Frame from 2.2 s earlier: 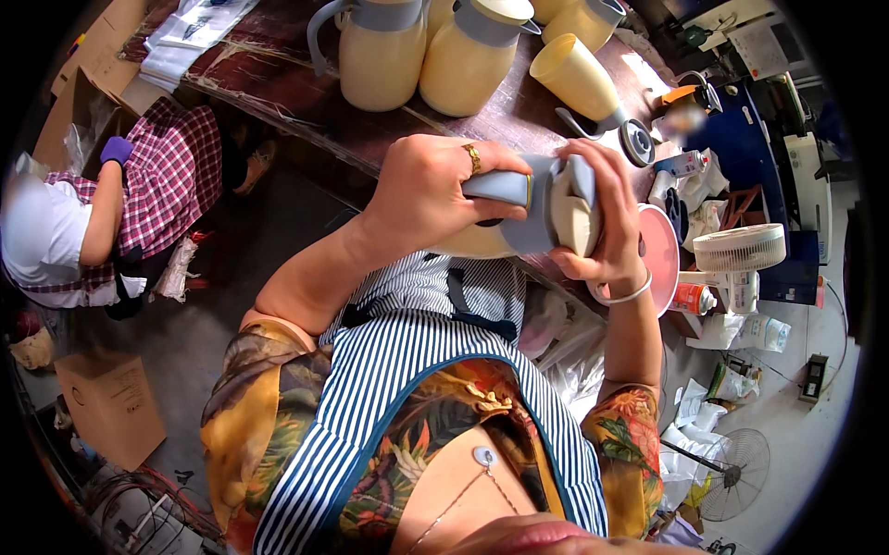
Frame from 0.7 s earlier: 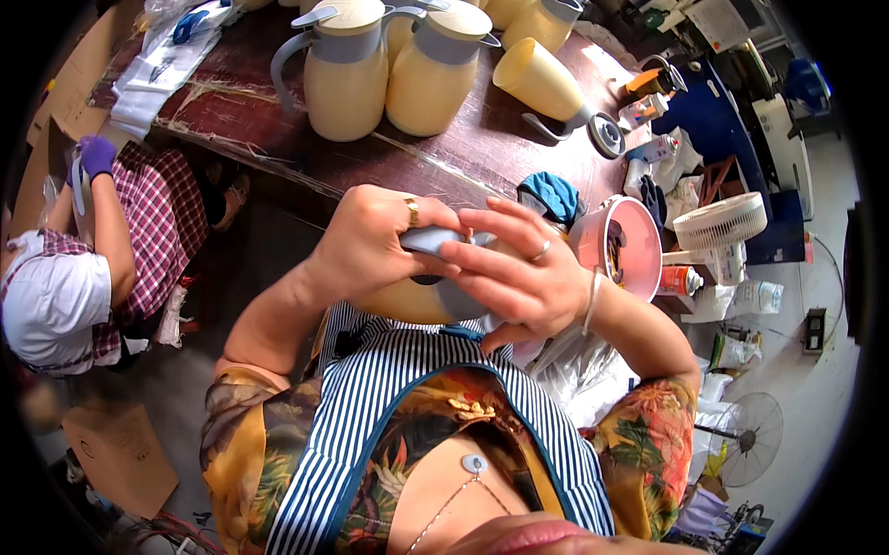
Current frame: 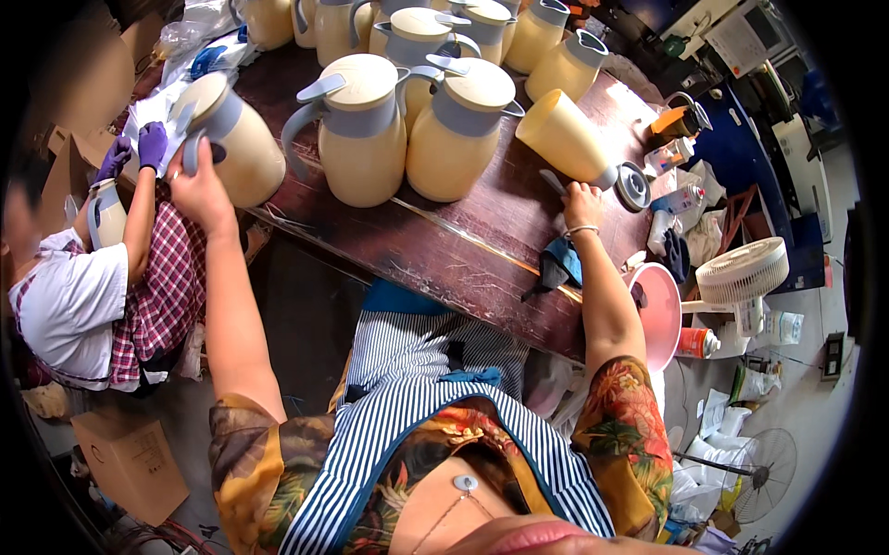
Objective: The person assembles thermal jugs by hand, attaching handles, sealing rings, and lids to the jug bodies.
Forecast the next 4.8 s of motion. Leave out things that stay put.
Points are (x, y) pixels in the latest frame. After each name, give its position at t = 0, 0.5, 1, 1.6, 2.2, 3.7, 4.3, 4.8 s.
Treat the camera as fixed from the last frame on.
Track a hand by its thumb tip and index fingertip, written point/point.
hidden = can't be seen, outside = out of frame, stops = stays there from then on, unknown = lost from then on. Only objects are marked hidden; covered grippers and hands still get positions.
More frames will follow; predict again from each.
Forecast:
cream thermal jug with grey handle: (233, 146) (270, 102) (270, 103) (270, 105) (270, 105) hidden hidden hidden
cream jug lid with grey lever: (199, 103) (242, 52) (245, 52) (250, 53) (250, 53) hidden hidden hidden
lidless cream jug with grey handle: (567, 142) (617, 189) (344, 427) (263, 452) (215, 387) (178, 466) (252, 509) (227, 474)
left hand: (201, 139)/(190, 143) (256, 92)/(231, 93) (269, 344)/(277, 255) (225, 422)/(223, 373) (208, 379)/(222, 334) (354, 489)/(356, 484) (424, 442)/(449, 449) (439, 430)/(454, 423)
right hand: (565, 193)/(571, 188) (675, 241)/(654, 247) (497, 282)/(490, 311) (356, 318)/(343, 307) (301, 311)/(307, 312) (198, 425)/(190, 409) (234, 466)/(234, 456) (228, 433)/(226, 418)

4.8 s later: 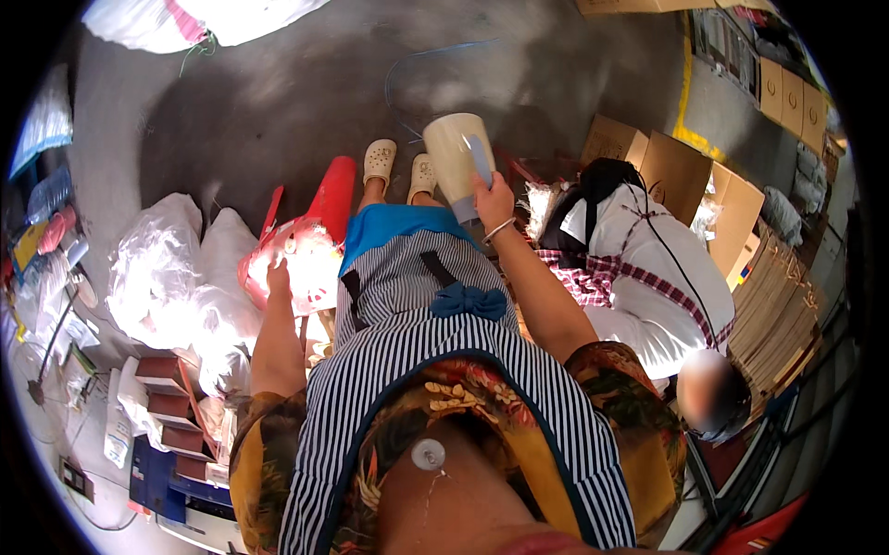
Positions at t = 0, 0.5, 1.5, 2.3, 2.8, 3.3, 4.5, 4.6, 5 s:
lidless cream jug with grey handle: (461, 164) (521, 140) (469, 186) (518, 148) (507, 159) (436, 136) (529, 212) (535, 230) (472, 266)
left hand: (284, 255)/(276, 256) (295, 233)/(289, 231) (289, 232)/(282, 232) (287, 232)/(283, 235) (285, 233)/(280, 235) (286, 233)/(282, 237) (544, 198)/(533, 182) (545, 213)/(539, 203) (499, 243)/(472, 234)
right hand: (472, 176)/(480, 180) (497, 156)/(507, 156) (451, 184)/(458, 184) (480, 145)/(490, 149) (437, 156)/(441, 154) (409, 166)/(417, 156) (533, 250)/(523, 253) (535, 272)/(522, 279) (447, 315)/(435, 313)

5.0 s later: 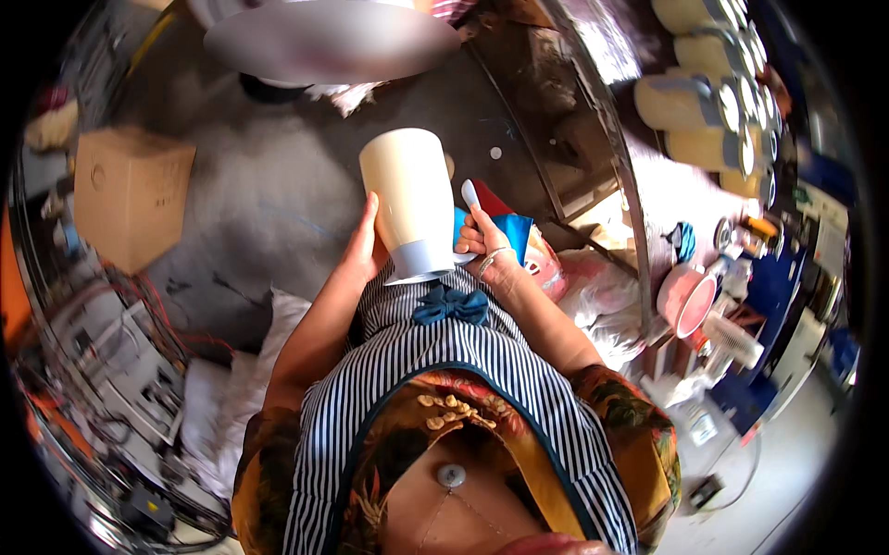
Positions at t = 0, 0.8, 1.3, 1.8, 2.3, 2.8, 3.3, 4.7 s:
lidless cream jug with grey handle: (411, 201) (550, 119) (535, 116) (558, 94) (575, 103) (507, 97) (525, 99) (557, 94)
left hand: (372, 196)/(391, 199) (479, 210)/(480, 200) (484, 171)/(491, 159) (483, 142)/(490, 130) (479, 135)/(485, 122) (495, 103)/(491, 94) (485, 92)/(476, 92) (478, 111)/(478, 99)
right hand: (477, 201)/(475, 221) (555, 131)/(550, 136) (542, 124)/(539, 129) (566, 111)/(564, 116) (570, 118)/(569, 121) (530, 125)/(524, 126) (511, 128)/(519, 130) (528, 115)/(537, 116)

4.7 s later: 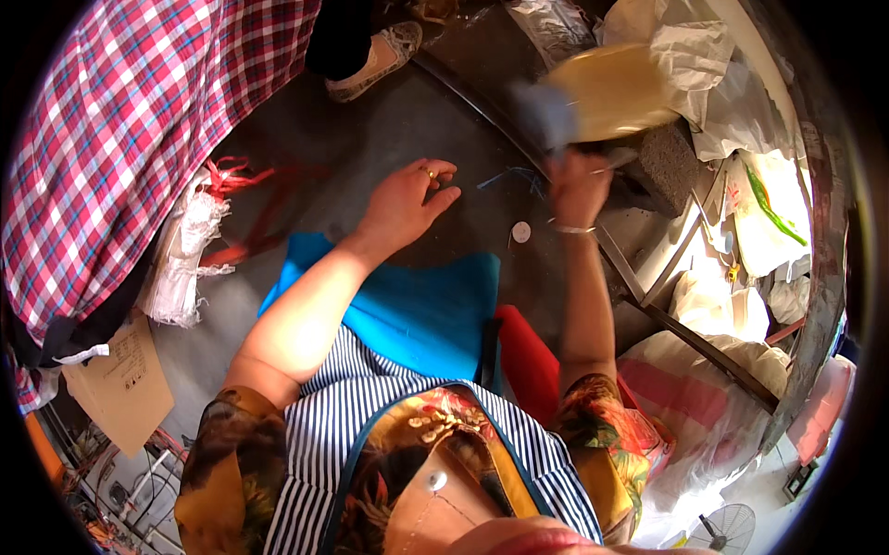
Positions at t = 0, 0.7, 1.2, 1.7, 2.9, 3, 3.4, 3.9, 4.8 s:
lidless cream jug with grey handle: (597, 97) (572, 106) (706, 109) (547, 113) (656, 364) (655, 363) (661, 502) (736, 527) hidden
round tag with yellow string: (521, 232) (521, 232) (521, 232) (521, 232) (510, 230) (504, 234) (704, 427) (817, 274) (821, 264)
left hand: (452, 191)/(445, 164) (448, 159)/(410, 113) (403, 173)/(400, 149) (419, 195)/(415, 169) (505, 234)/(500, 220) (497, 230)/(497, 218) (679, 393)/(682, 372) (810, 262)/(808, 247) (801, 281)/(812, 247)
right hand: (556, 160)/(574, 155) (530, 171)/(551, 174) (611, 109)/(630, 119) (505, 172)/(522, 169) (626, 432)/(619, 431) (626, 424)/(619, 421) (646, 544)/(644, 531) (725, 553)/outside unknown

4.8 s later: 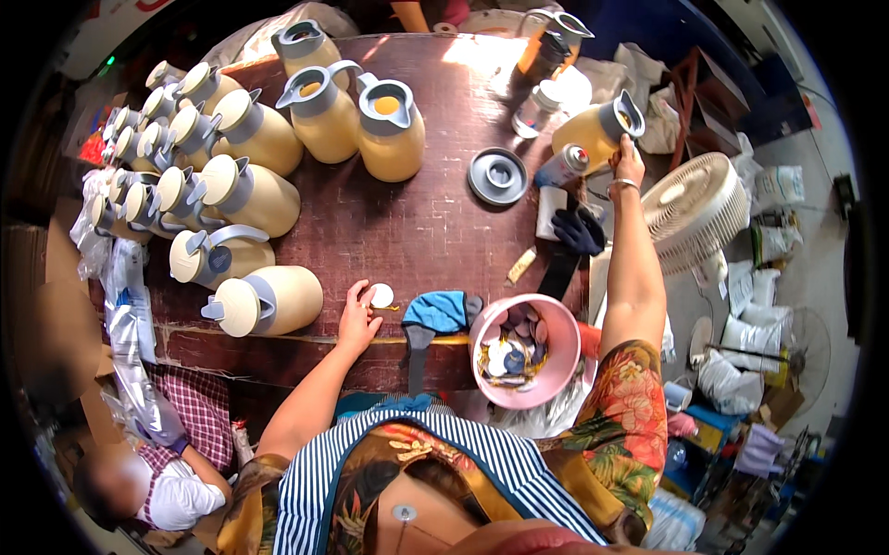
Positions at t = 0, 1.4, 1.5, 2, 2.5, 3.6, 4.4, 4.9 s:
lidless cream jug with grey handle: (594, 135) (576, 139) stops
round tag with yellow string: (381, 296) hidden hidden (378, 293) (378, 293) hidden (429, 317) (397, 367)
cream thermal jug with grey handle: (322, 118) (322, 118) (322, 118) (318, 139) (279, 206) (338, 380) (331, 402) (334, 425)
lidless cream jug with grey handle: (308, 53) (334, 38) (341, 40) hidden hidden (327, 246) stops
left hand: (379, 320)/(376, 288) (360, 435)/(358, 433) (356, 431)/(354, 429) (345, 418)/(342, 414) (323, 362)/(332, 335) (313, 360)/(276, 341) (343, 403)/(348, 389) (338, 411)/(341, 405)
right hand: (625, 132)/(619, 146) (348, 34)/(362, 24) (356, 40)/(374, 30) (348, 123)/(356, 108) (326, 176)/(299, 154) (363, 350)/(346, 345) (400, 356)/(403, 345) (376, 401)/(375, 392)

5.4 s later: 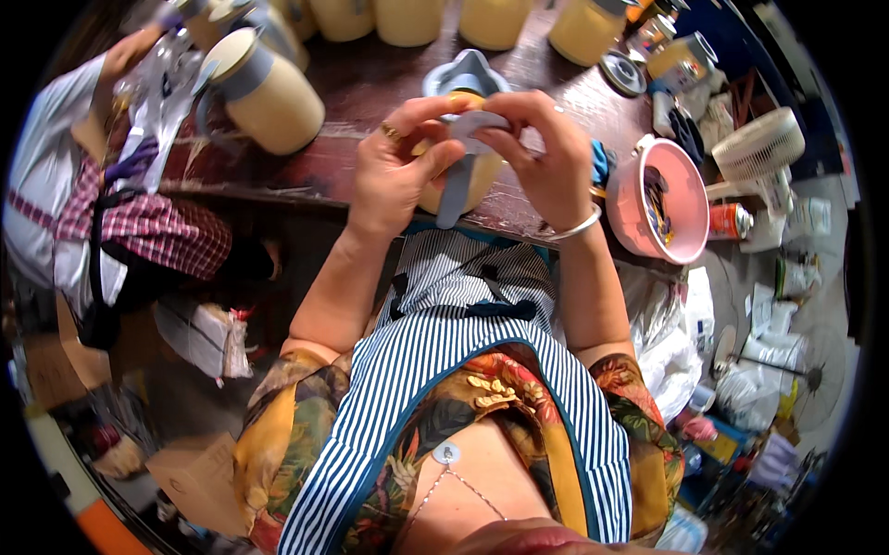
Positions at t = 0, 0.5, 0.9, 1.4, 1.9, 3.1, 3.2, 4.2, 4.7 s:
round tag with yellow string: (478, 129) (464, 154) (453, 175) (439, 202) hidden (449, 199) (448, 195) (238, 87) (233, 43)
cream thermal jug with grey handle: (461, 146) (461, 146) (447, 151) (492, 165) (507, 216) (458, 216) (458, 212) (267, 75) (264, 41)
cream jug lid with grey lever: hidden hidden hidden hidden (630, 220) (563, 179) (561, 168) (233, 31) outside
lidless cream jug with grey handle: (493, 21) (493, 21) (493, 21) (493, 21) (493, 21) (493, 21) (493, 21) (505, 10) (485, 121)
left hand: (449, 144)/(453, 109) (368, 83)/(358, 54) (360, 159)/(340, 144) (432, 177)/(410, 166) (529, 250)/(520, 220) (471, 185)/(464, 149) (474, 189)/(466, 153) (225, 79)/(211, 95) (458, 165)/(438, 161)
right hand: (476, 137)/(488, 110) (394, 151)/(422, 128) (607, 304)/(607, 301) (598, 322)/(610, 312) (598, 270)/(620, 155) (546, 292)/(499, 304) (544, 301)/(498, 323) outside (635, 114)/(638, 97)

